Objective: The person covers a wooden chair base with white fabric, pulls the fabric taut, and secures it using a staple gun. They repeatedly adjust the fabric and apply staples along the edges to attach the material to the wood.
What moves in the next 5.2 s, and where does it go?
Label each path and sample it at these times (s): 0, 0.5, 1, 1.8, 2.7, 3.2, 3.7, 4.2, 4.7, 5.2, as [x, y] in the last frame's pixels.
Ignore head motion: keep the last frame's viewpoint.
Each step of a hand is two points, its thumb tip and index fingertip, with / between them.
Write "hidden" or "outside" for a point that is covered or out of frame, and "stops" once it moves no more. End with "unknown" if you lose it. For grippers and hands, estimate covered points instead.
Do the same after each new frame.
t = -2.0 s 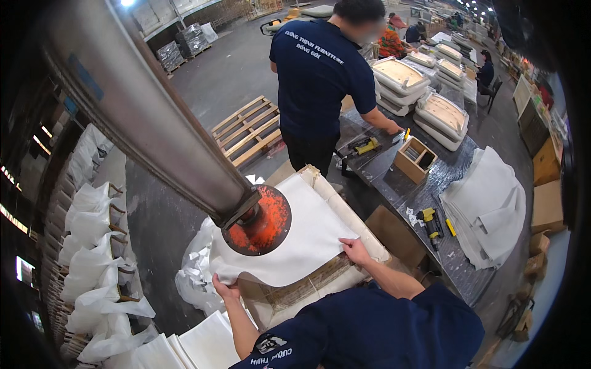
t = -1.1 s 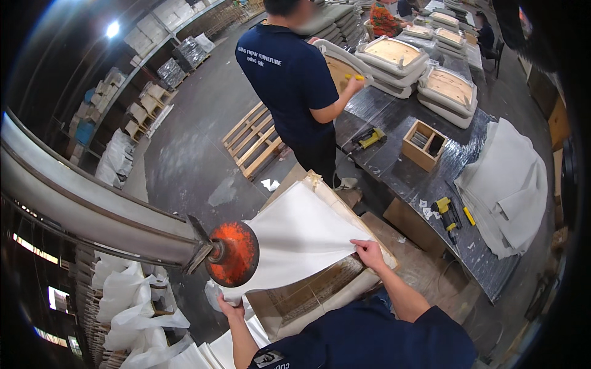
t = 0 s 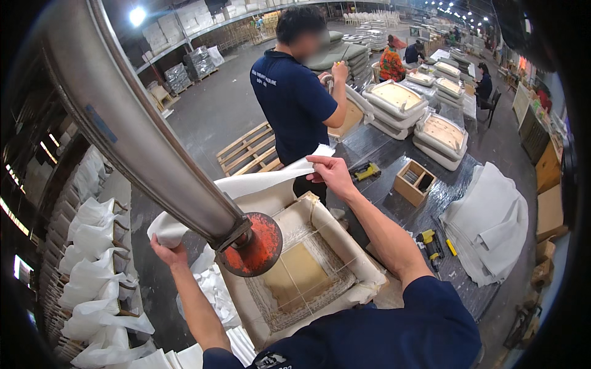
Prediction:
white fabric sheet: [242, 187] [299, 239] [290, 221] [295, 252] [298, 277] [289, 279] [295, 281] [241, 226] [269, 254] [295, 275]
left hand: [153, 233]/[160, 224] [224, 283]/[224, 281] [195, 271]/[198, 271] [223, 297]/[226, 297] [249, 344]/[248, 346] [238, 331]/[241, 335] [250, 334]/[251, 338] [155, 256]/[162, 258] [203, 298]/[207, 296] [238, 335]/[240, 336]
right hand: [316, 165]/[307, 160] [353, 229]/[348, 226] [342, 216]/[335, 213] [356, 242]/[351, 241] [375, 270]/[370, 265] [362, 256]/[364, 244] [373, 254]/[372, 252] [340, 143]/[336, 145] [361, 212]/[360, 214] [374, 254]/[376, 254]

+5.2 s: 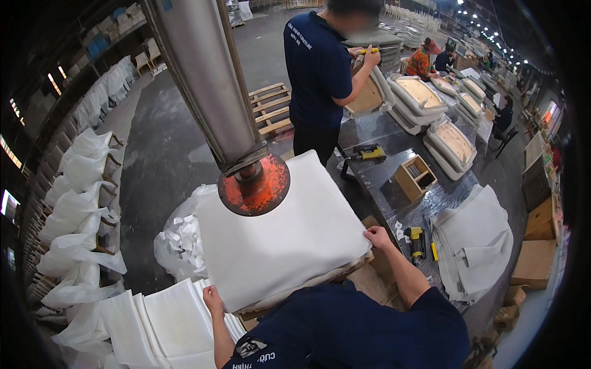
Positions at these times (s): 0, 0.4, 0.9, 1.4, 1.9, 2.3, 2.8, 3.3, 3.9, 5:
white fabric sheet: [282, 235] [280, 238] [284, 239] [276, 223] [276, 223] [276, 223] [276, 223] [276, 223] [284, 227] [233, 134]
left hand: [212, 286]/[213, 288] [221, 298]/[223, 301] [227, 303]/[228, 306] [287, 255]/[282, 243] [348, 225]/[344, 219] [343, 223]/[341, 220] [340, 224]/[334, 219] [342, 220]/[340, 218] [237, 259]/[226, 248] [142, 164]/[146, 163]
right hand: [364, 233]/[365, 234] [367, 240]/[368, 240] [370, 242]/[371, 242] [373, 215]/[373, 212] [389, 121]/[394, 116] [374, 72]/[383, 67] [360, 64]/[368, 54] [353, 197]/[351, 189] [344, 219]/[346, 213] [347, 89]/[341, 94]

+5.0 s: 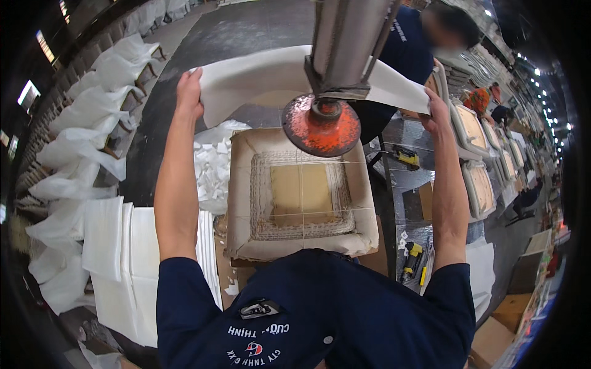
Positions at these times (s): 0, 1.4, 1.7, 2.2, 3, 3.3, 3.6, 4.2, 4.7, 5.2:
white fabric sheet: [300, 78] [306, 197] [295, 193] [295, 199] [302, 208] [302, 207] [302, 203] [300, 199] stops
left hand: [200, 68]/[203, 69] [227, 210]/[224, 214] [224, 217]/[221, 225] [226, 233]/[225, 239] [220, 249]/[221, 251] [216, 249]/[216, 250] [215, 269]/[214, 271] [240, 259]/[244, 260] [235, 257]/[238, 260] [236, 252]/[240, 255]
right hand: [424, 88]/[416, 90] [386, 222]/[384, 225] [388, 224]/[386, 225] [390, 239]/[388, 243] [381, 255]/[389, 251] [380, 245]/[389, 237] [377, 260]/[386, 255] [369, 253]/[363, 253] [374, 253]/[372, 252] [369, 255]/[365, 258]

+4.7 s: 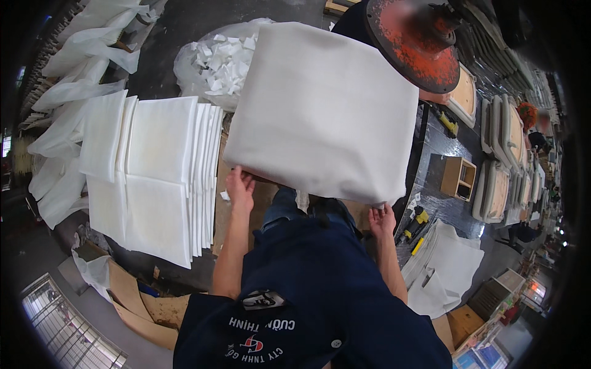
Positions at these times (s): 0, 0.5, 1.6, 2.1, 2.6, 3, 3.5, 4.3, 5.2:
white fabric sheet: [321, 115] [322, 117] [325, 120] [323, 123] [322, 107] [333, 101] [337, 101] [323, 100] [323, 100]
left hand: [236, 166]/[239, 169] [238, 160]/[243, 163] [238, 124]/[222, 111] [253, 116]/[238, 104] [252, 98]/[234, 87] [278, 54]/[262, 42] [300, 32]/[294, 21] [204, 163]/[194, 152] [218, 274]/[220, 272]
right hand: [386, 203]/[383, 200] [380, 203]/[374, 204] [410, 174]/[424, 169] [402, 174]/[410, 168] [405, 171]/[417, 163] [399, 167]/[413, 161] [397, 171]/[412, 164] [388, 158]/[406, 155] [232, 218]/[234, 214]

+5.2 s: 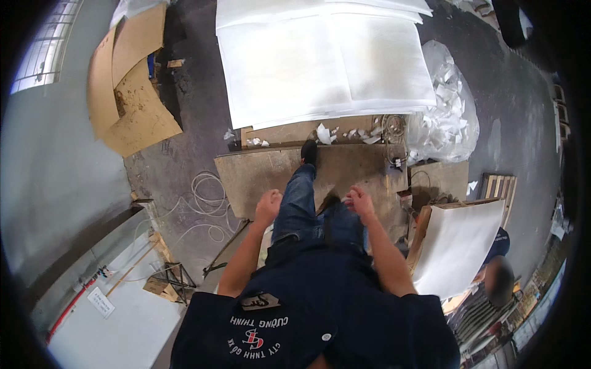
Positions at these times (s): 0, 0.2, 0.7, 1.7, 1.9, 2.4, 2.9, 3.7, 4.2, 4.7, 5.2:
plywood seat base with white foam padding: outside outside outside outside [364, 8] [358, 58] [262, 209] [438, 197] [480, 251] [481, 272] [474, 269]
left hand: [279, 195]/[276, 191] [250, 186]/[252, 186] [260, 213]/[267, 215] [291, 214]/[294, 215] [281, 192]/[287, 190] [194, 161]/[193, 150] [170, 217]/[188, 199] [149, 155]/[201, 116] [492, 101]/[497, 120] [491, 211]/[486, 225] [485, 210]/[477, 218]
right hand: [351, 191]/[350, 186] [374, 168]/[373, 165] [372, 37]/[372, 35] [394, 30]/[387, 29] [389, 40]/[380, 37] [429, 53]/[423, 39] [329, 274]/[308, 274] [481, 320]/[475, 307] [474, 286]/[479, 276] [440, 309]/[440, 303] [433, 307]/[432, 301]

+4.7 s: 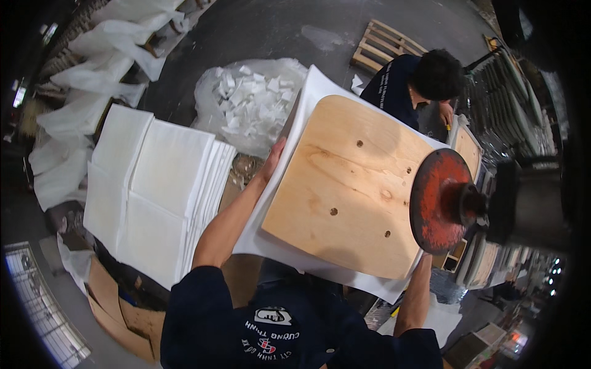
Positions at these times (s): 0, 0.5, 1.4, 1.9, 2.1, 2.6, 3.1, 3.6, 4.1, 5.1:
plywood seat base with white foam padding: [356, 184] [361, 181] [358, 179] [361, 181] [355, 181] [354, 190] [358, 198] [362, 200] [358, 197] [354, 189]
left hand: [280, 138]/[305, 145] [286, 142]/[306, 148] [295, 142]/[311, 145] [286, 148]/[301, 142] [286, 153]/[299, 145] [263, 164]/[257, 153] [258, 207]/[263, 202] [260, 210]/[259, 201] [254, 212]/[250, 202] [257, 224]/[257, 216]
right hand: [423, 229]/[422, 219] [419, 232]/[416, 225] [422, 223]/[415, 219] [421, 230]/[412, 226] [420, 220]/[411, 217] [418, 222]/[413, 223] [400, 261]/[394, 255] [393, 258]/[390, 250] [388, 266]/[389, 261] [399, 269]/[391, 264]

